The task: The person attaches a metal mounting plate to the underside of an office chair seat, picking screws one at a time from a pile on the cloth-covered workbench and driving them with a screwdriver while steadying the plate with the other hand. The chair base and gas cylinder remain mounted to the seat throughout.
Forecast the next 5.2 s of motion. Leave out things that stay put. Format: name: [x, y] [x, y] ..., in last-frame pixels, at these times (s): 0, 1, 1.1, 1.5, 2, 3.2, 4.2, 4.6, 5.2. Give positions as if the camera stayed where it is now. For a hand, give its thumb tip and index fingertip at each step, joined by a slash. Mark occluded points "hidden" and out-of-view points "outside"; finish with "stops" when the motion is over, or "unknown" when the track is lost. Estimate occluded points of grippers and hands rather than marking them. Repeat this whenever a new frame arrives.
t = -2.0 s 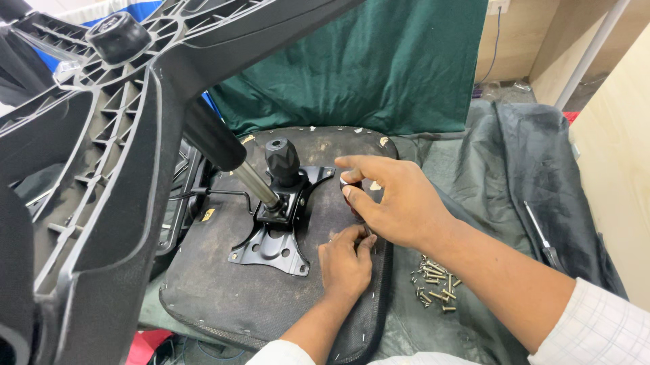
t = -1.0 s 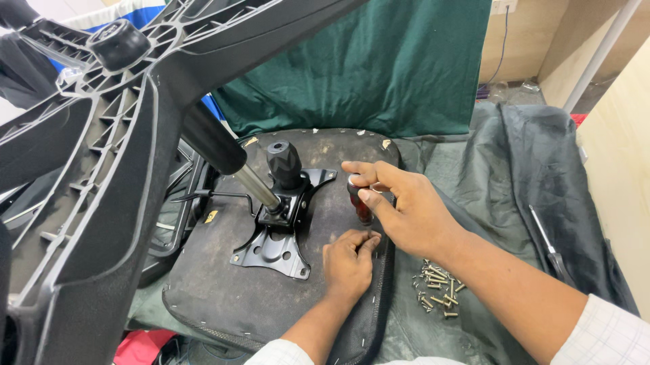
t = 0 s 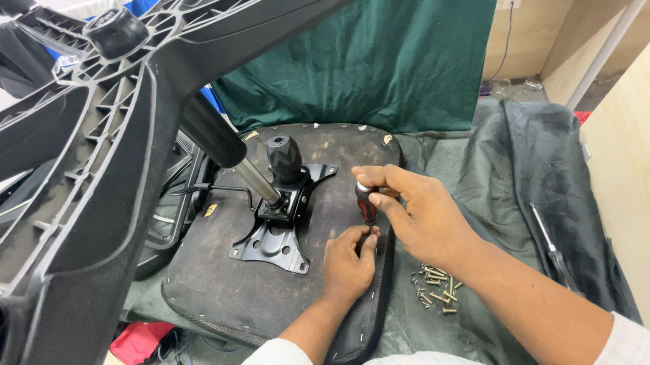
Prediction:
red and black handled screwdriver: [368, 208] [368, 207] [361, 200] [362, 201] [362, 206] [359, 201] [333, 220] [358, 213] [364, 209]
left hand: [375, 235]/[375, 229] [384, 242]/[368, 233] [382, 244]/[369, 234] [375, 247]/[364, 218] [379, 246]/[374, 243] [379, 247]/[376, 237] [384, 242]/[371, 226] [380, 240]/[376, 235] [383, 240]/[377, 233]
right hand: [374, 196]/[365, 179] [354, 211]/[368, 197] [356, 205]/[363, 188] [358, 205]/[368, 193] [361, 202]/[363, 195] [351, 213]/[360, 189] [337, 242]/[323, 214] [364, 219]/[350, 203] [367, 220]/[362, 201]

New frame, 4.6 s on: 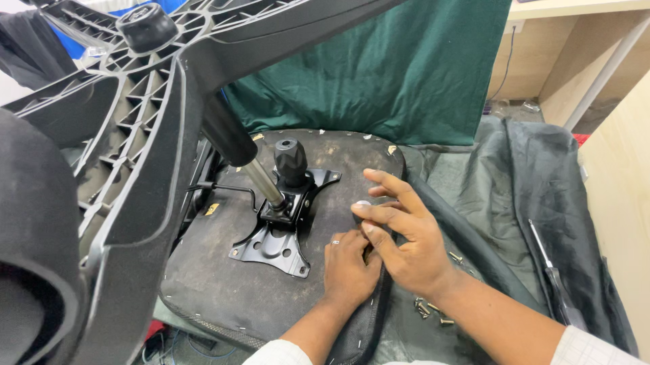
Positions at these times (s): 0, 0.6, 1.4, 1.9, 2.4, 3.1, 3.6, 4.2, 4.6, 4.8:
red and black handled screwdriver: [363, 219] [368, 215] [369, 219] [352, 209] [362, 219] [356, 212] [349, 205] [358, 203] [362, 209] [365, 207]
left hand: [380, 247]/[376, 242] [382, 247]/[376, 240] [382, 249]/[377, 244] [367, 243]/[372, 240] [376, 243]/[367, 242] [375, 241]/[370, 234] [370, 242]/[370, 243] [376, 242]/[367, 242] [378, 241]/[374, 236] [383, 242]/[371, 242]
right hand: [368, 225]/[355, 208] [371, 226]/[367, 207] [375, 212]/[364, 196] [358, 218]/[349, 204] [353, 226]/[367, 211] [361, 220]/[357, 203] [353, 214]/[343, 190] [352, 210]/[358, 195] [363, 202]/[358, 186] [351, 213]/[363, 196]

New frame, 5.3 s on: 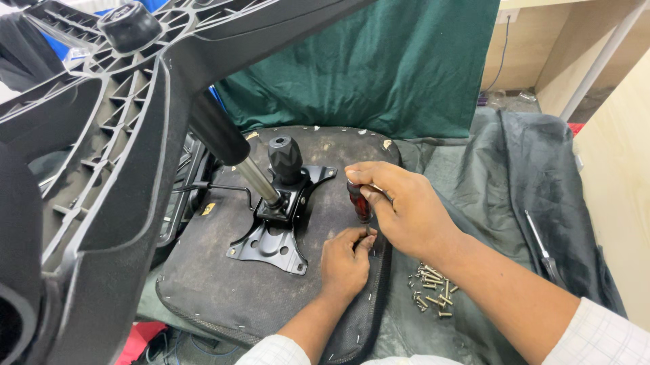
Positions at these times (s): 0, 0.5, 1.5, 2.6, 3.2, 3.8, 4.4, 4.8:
left hand: [371, 236]/[373, 229] [377, 237]/[364, 239] [371, 237]/[366, 234] stops
right hand: [368, 191]/[355, 175] [351, 208]/[356, 193] [354, 211]/[355, 190] [361, 198]/[347, 184] [358, 201]/[351, 185] [348, 203]/[348, 184] [354, 205]/[357, 190] [348, 202]/[355, 190]

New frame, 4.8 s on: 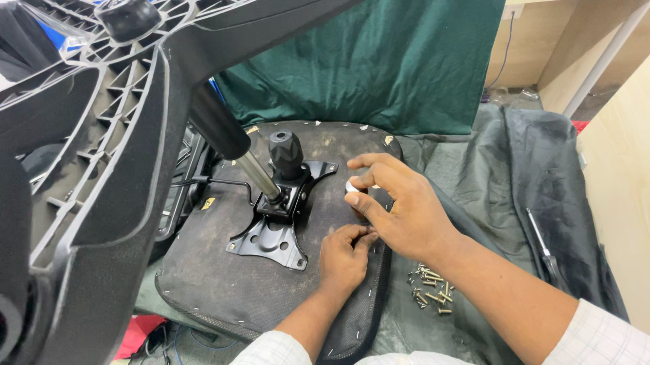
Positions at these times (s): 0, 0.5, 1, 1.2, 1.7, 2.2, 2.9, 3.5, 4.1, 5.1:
left hand: [374, 233]/[372, 232] [377, 238]/[368, 233] [371, 233]/[374, 229] [377, 239]/[372, 229] [379, 238]/[369, 239] [370, 237]/[375, 227] [383, 249]/[372, 234] [380, 241]/[372, 233] [379, 243]/[373, 232] [380, 247]/[371, 229]
right hand: [353, 199]/[359, 187] [356, 202]/[366, 184] [369, 192]/[358, 171] [371, 189]/[356, 171] [352, 197]/[365, 187] [373, 199]/[355, 168] [360, 207]/[351, 180] [364, 204]/[365, 179] [358, 210]/[362, 179] [366, 198]/[365, 180]

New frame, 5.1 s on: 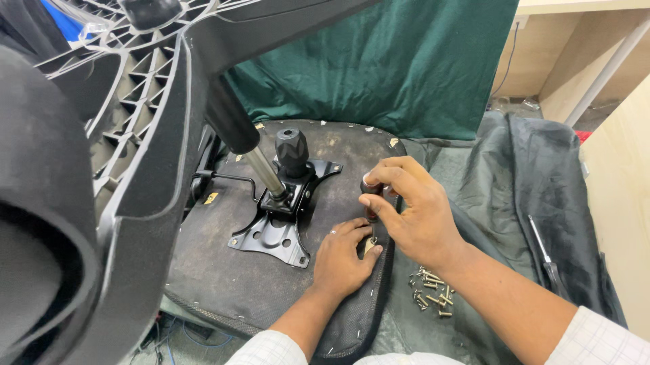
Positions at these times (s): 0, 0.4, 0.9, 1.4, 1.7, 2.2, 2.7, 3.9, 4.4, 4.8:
red and black handled screwdriver: [372, 201] [371, 203] [368, 203] [367, 199] [366, 203] [369, 204] [369, 201] [364, 202] [357, 203] [357, 196]
right hand: [370, 198]/[370, 180] [379, 192]/[371, 178] [369, 192]/[368, 179] [364, 196]/[365, 181] [370, 193]/[365, 180] [374, 190]/[370, 176] [367, 192]/[371, 178] [368, 186]/[359, 174] [359, 188]/[353, 178] [355, 188]/[351, 175]

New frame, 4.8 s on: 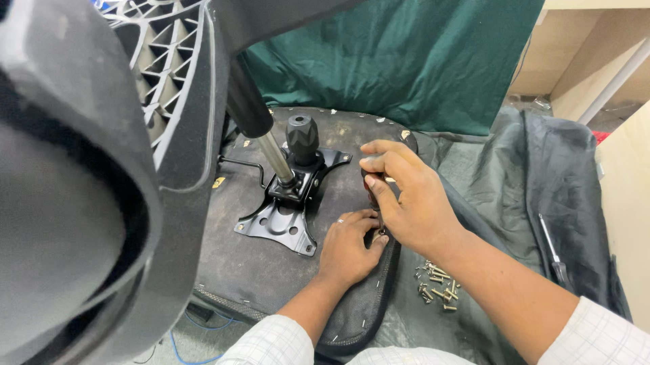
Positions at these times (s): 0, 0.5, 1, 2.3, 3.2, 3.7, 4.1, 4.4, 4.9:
red and black handled screwdriver: [373, 189] [375, 186] [383, 186] [393, 186] [385, 187] [378, 191] stops
left hand: [385, 238]/[379, 226] [384, 239]/[379, 229] [375, 237]/[379, 229] [354, 233]/[368, 223] [380, 239]/[374, 235] stops
right hand: [372, 180]/[368, 166] [374, 170]/[368, 151] [387, 164]/[387, 158] [384, 169]/[400, 159] [395, 167]/[388, 159] [388, 180]/[383, 169] [379, 181]/[389, 171] [395, 172]/[384, 164] [389, 174]/[382, 163]

